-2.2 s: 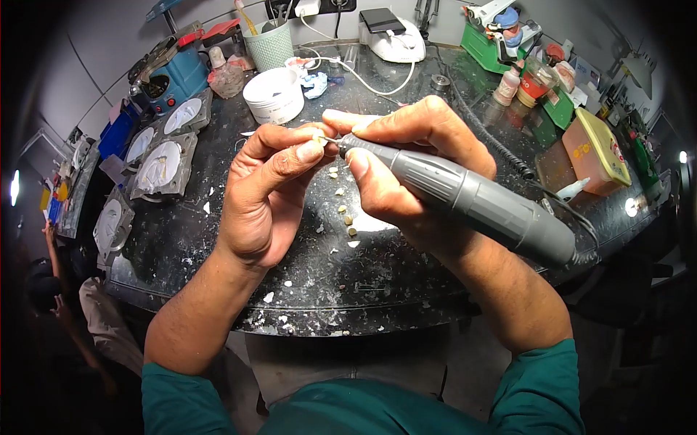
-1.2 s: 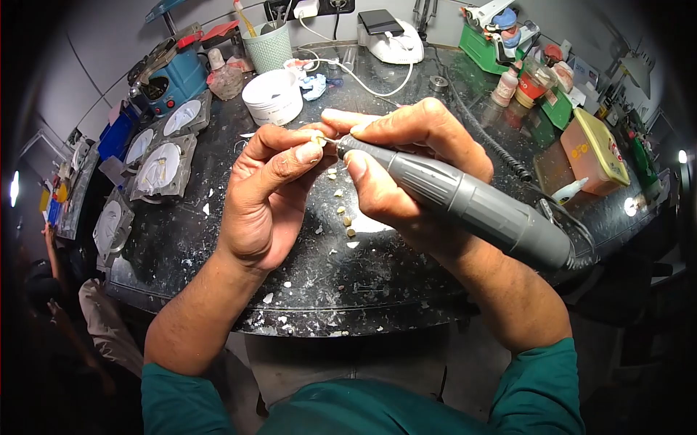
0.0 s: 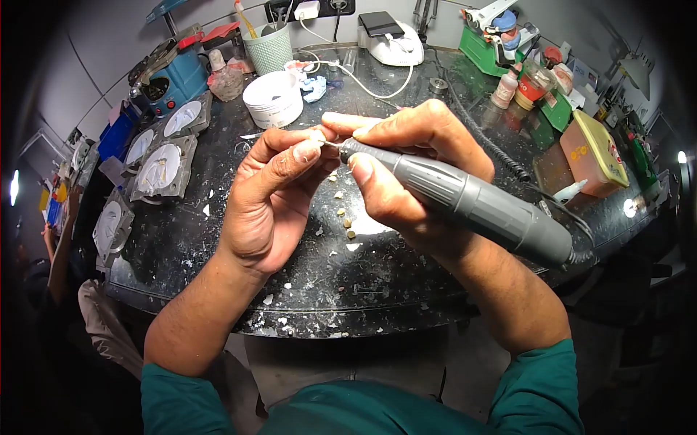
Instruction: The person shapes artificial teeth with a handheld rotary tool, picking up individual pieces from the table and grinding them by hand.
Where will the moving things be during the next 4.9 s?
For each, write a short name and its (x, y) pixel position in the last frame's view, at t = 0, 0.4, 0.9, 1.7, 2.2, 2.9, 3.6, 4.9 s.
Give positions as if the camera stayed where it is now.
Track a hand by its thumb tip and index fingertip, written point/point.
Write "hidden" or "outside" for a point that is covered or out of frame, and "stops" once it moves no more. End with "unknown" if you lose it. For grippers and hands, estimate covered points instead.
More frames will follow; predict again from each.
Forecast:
gray handheld rotary tool: (462, 196) (460, 193) (474, 168) (462, 172) (467, 171) (454, 190) (450, 190) (457, 207)
small ivory artificial tooth: (319, 141) (321, 134) (314, 124) (255, 224) (253, 226) (249, 230) hidden hidden
small ivory artificial tooth: hidden hidden hidden (259, 232) (264, 236) (283, 195) (318, 131) (317, 140)
left hand: (295, 153)/(306, 137) (292, 149)/(306, 137) (280, 137)/(303, 122) (251, 216)/(252, 208) (256, 231)/(245, 223) (285, 157)/(283, 140) (287, 141)/(311, 120) (291, 154)/(305, 136)
right hand: (357, 163)/(372, 142) (355, 158)/(368, 132) (378, 130)/(391, 107) (361, 140)/(379, 115) (372, 133)/(380, 114) (363, 159)/(376, 127) (354, 158)/(373, 127) (370, 165)/(383, 137)

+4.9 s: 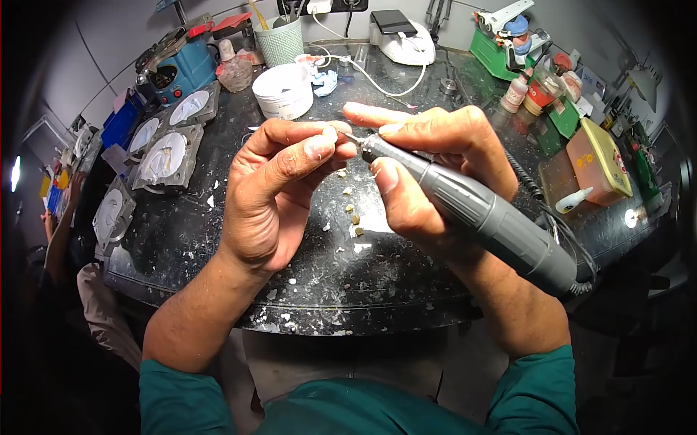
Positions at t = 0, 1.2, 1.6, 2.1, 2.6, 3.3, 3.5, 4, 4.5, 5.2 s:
right hand: (388, 162)/(404, 134) (383, 166)/(398, 142) (379, 166)/(398, 141) stops

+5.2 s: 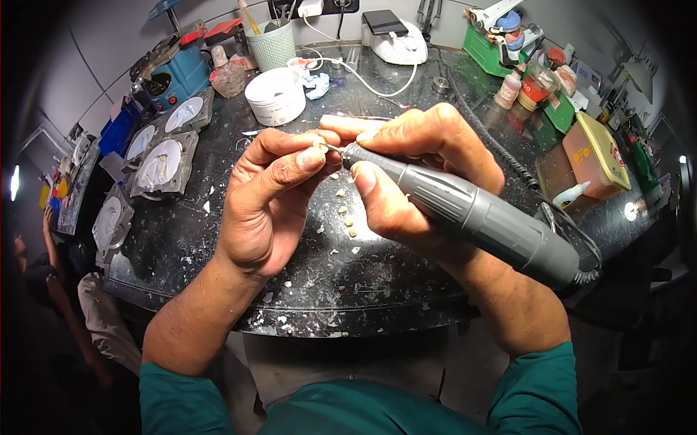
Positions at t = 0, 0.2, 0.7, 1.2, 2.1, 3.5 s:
gray handheld rotary tool: (466, 208) (466, 209) (462, 208) (464, 210) (462, 213) (498, 169)
small ivory artificial tooth: (321, 147) (320, 145) (320, 143) (322, 146) (320, 148) (260, 90)
left hand: (299, 160)/(305, 143) (298, 159)/(305, 144) (300, 156)/(309, 140) (302, 162)/(303, 143) (302, 162)/(305, 142) (224, 111)/(241, 88)
right hand: (364, 167)/(381, 143) (362, 167)/(379, 142) (361, 167)/(377, 139) (349, 172)/(373, 144) (344, 174)/(370, 144) (400, 122)/(412, 101)

